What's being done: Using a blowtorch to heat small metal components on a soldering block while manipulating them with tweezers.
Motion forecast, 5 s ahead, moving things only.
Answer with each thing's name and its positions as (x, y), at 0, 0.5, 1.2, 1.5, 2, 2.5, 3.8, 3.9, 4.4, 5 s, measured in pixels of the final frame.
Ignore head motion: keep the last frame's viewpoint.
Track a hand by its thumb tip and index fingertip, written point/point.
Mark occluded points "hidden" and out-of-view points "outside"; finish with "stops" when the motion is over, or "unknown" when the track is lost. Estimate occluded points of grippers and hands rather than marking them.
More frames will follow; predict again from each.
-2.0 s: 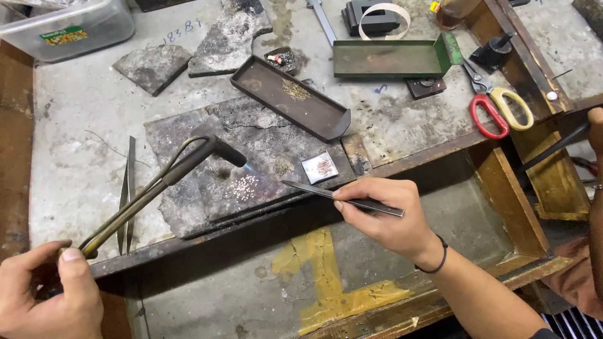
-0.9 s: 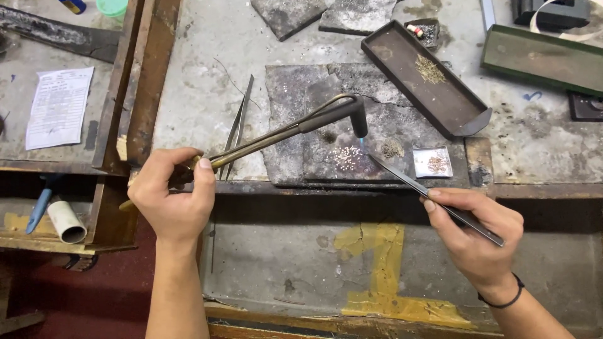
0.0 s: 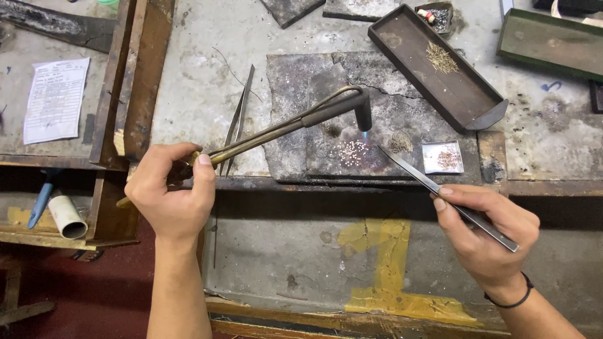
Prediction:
brass blowtorch: (267, 136) (268, 136) (269, 136) (268, 136) (263, 133) (267, 135) (252, 134) (253, 134) (252, 133) (269, 141)
long steel tweezers: (448, 198) (459, 198) (450, 200) (446, 200) (435, 198) (432, 196) (542, 214) (543, 216) (541, 214) (499, 232)
left hand: (199, 156)/(197, 151) (200, 156)/(198, 151) (202, 156)/(199, 151) (202, 156)/(198, 151) (194, 154)/(192, 149) (198, 156)/(195, 149) (181, 155)/(180, 150) (183, 156)/(182, 151) (185, 157)/(184, 152) (199, 162)/(199, 155)
right hand: (440, 196)/(445, 193) (450, 197)/(457, 197) (442, 200)/(447, 198) (438, 199)/(444, 197) (427, 199)/(433, 195) (424, 197)/(431, 193) (524, 205)/(526, 206) (524, 212)/(528, 206) (527, 218)/(523, 207) (478, 223)/(494, 217)

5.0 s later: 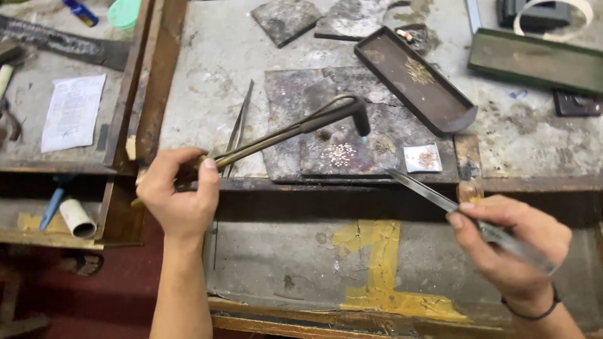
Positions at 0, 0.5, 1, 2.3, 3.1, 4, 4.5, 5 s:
brass blowtorch: (267, 141) (273, 152) (278, 136) (241, 128) (244, 131) (254, 125) stops
long steel tweezers: (470, 218) (415, 200) (434, 189) (482, 193) (473, 192) (439, 196) (412, 183) (436, 196)
left hand: (205, 159)/(205, 154) (228, 167)/(209, 154) (234, 168)/(222, 158) (199, 167)/(192, 155) (198, 166)/(193, 157) (200, 159)/(201, 156) (194, 160)/(196, 156) (195, 162)/(195, 157)
right hand: (452, 212)/(466, 206) (408, 201)/(415, 189) (426, 186)/(443, 183) (471, 188)/(479, 183) (466, 187)/(470, 184) (432, 194)/(439, 188) (407, 182)/(412, 177) (432, 192)/(437, 189)

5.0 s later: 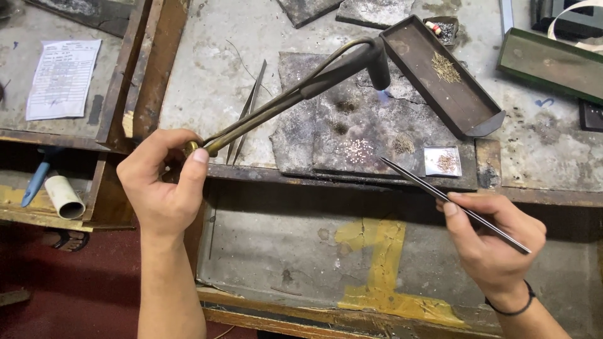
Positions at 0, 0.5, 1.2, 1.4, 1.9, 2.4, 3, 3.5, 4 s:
brass blowtorch: (264, 112) (273, 130) (278, 146) (280, 147) (285, 150) (286, 151) (289, 153) stops
long steel tweezers: (455, 205) (482, 211) (483, 211) (485, 213) (483, 215) (476, 213) stops
left hand: (201, 150)/(200, 144) (210, 155)/(208, 146) (219, 161)/(217, 154) (222, 161)/(219, 155) (229, 163)/(227, 156) (228, 163)/(225, 156) (233, 164)/(230, 159) stops
right hand: (451, 201)/(456, 198) (473, 204)/(479, 200) (471, 208)/(477, 203) (473, 208)/(479, 204) (470, 206)/(475, 205) (467, 207)/(472, 204) (469, 207)/(473, 204) (466, 206)/(470, 204) (464, 206)/(471, 203)

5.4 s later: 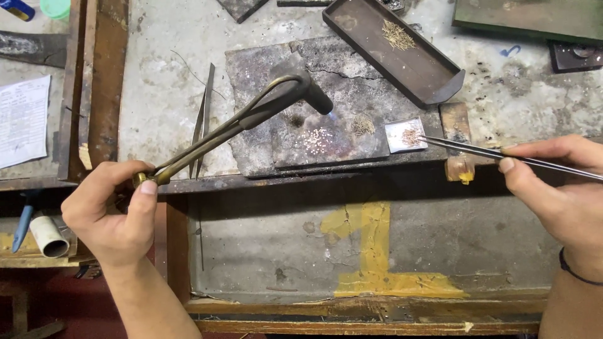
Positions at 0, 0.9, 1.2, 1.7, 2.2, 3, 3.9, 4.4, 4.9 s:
long steel tweezers: (516, 158) (466, 175) (406, 168) (402, 164) (401, 164) (433, 171) (439, 165) (437, 164) (475, 154)
right hand: (507, 157)/(513, 151) (450, 171)/(462, 162) (402, 169)/(412, 161) (398, 162)/(408, 159) (396, 164)/(406, 159) (423, 169)/(435, 164) (429, 161)/(437, 155) (427, 162)/(437, 155) (481, 154)/(491, 150)

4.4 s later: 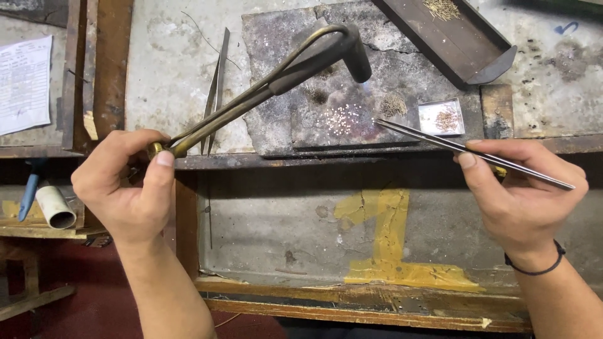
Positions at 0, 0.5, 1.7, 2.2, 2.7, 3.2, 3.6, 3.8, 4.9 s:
brass blowtorch: (234, 109) (233, 110) (238, 111) (252, 122) (263, 122) (268, 124) (267, 122) (262, 122) (237, 103)
long steel tweezers: (475, 153) (516, 144) (513, 152) (490, 160) (481, 164) (477, 163) (475, 162) (473, 163) (520, 164)
left hand: (167, 151)/(166, 141) (164, 151)/(165, 144) (170, 151)/(169, 141) (183, 151)/(182, 141) (194, 150)/(192, 140) (198, 150)/(196, 141) (197, 150)/(195, 141) (194, 150)/(191, 141) (170, 147)/(169, 136)
right hand: (463, 151)/(476, 143) (524, 144)/(536, 140) (501, 142)/(512, 141) (479, 153)/(487, 152) (470, 159)/(476, 157) (469, 158)/(474, 157) (468, 158)/(472, 156) (466, 158)/(471, 156) (504, 166)/(511, 158)

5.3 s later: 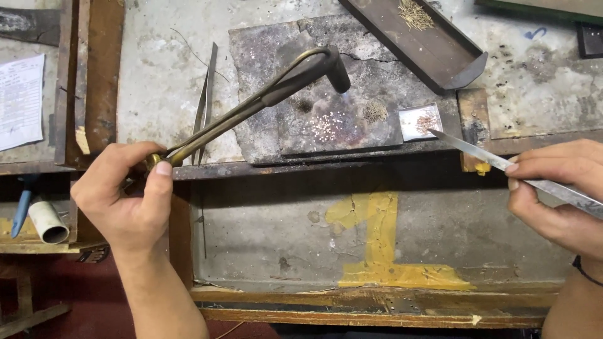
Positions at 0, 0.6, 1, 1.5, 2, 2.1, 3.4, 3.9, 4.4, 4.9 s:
brass blowtorch: (229, 120) (226, 119) (227, 123) (229, 124) (230, 125) (229, 125) (238, 133) (246, 134) stops
long steel tweezers: (524, 174) (528, 157) (462, 163) (446, 168) (442, 176) (448, 176) (459, 177) (451, 170) stops
left hand: (165, 160)/(163, 150) (159, 162)/(158, 152) (158, 162)/(158, 152) (159, 163)/(157, 152) (161, 163)/(159, 154) (159, 164)/(158, 153) (167, 165)/(167, 156) (178, 163)/(178, 155) (180, 163)/(182, 154) (177, 162)/(176, 154)
right hand: (515, 167)/(509, 169) (501, 158)/(522, 140) (451, 160)/(462, 156) (436, 162)/(450, 164) (431, 169)/(443, 171) (437, 167)/(448, 168) (444, 170)/(454, 168) (441, 167)/(449, 162) stops

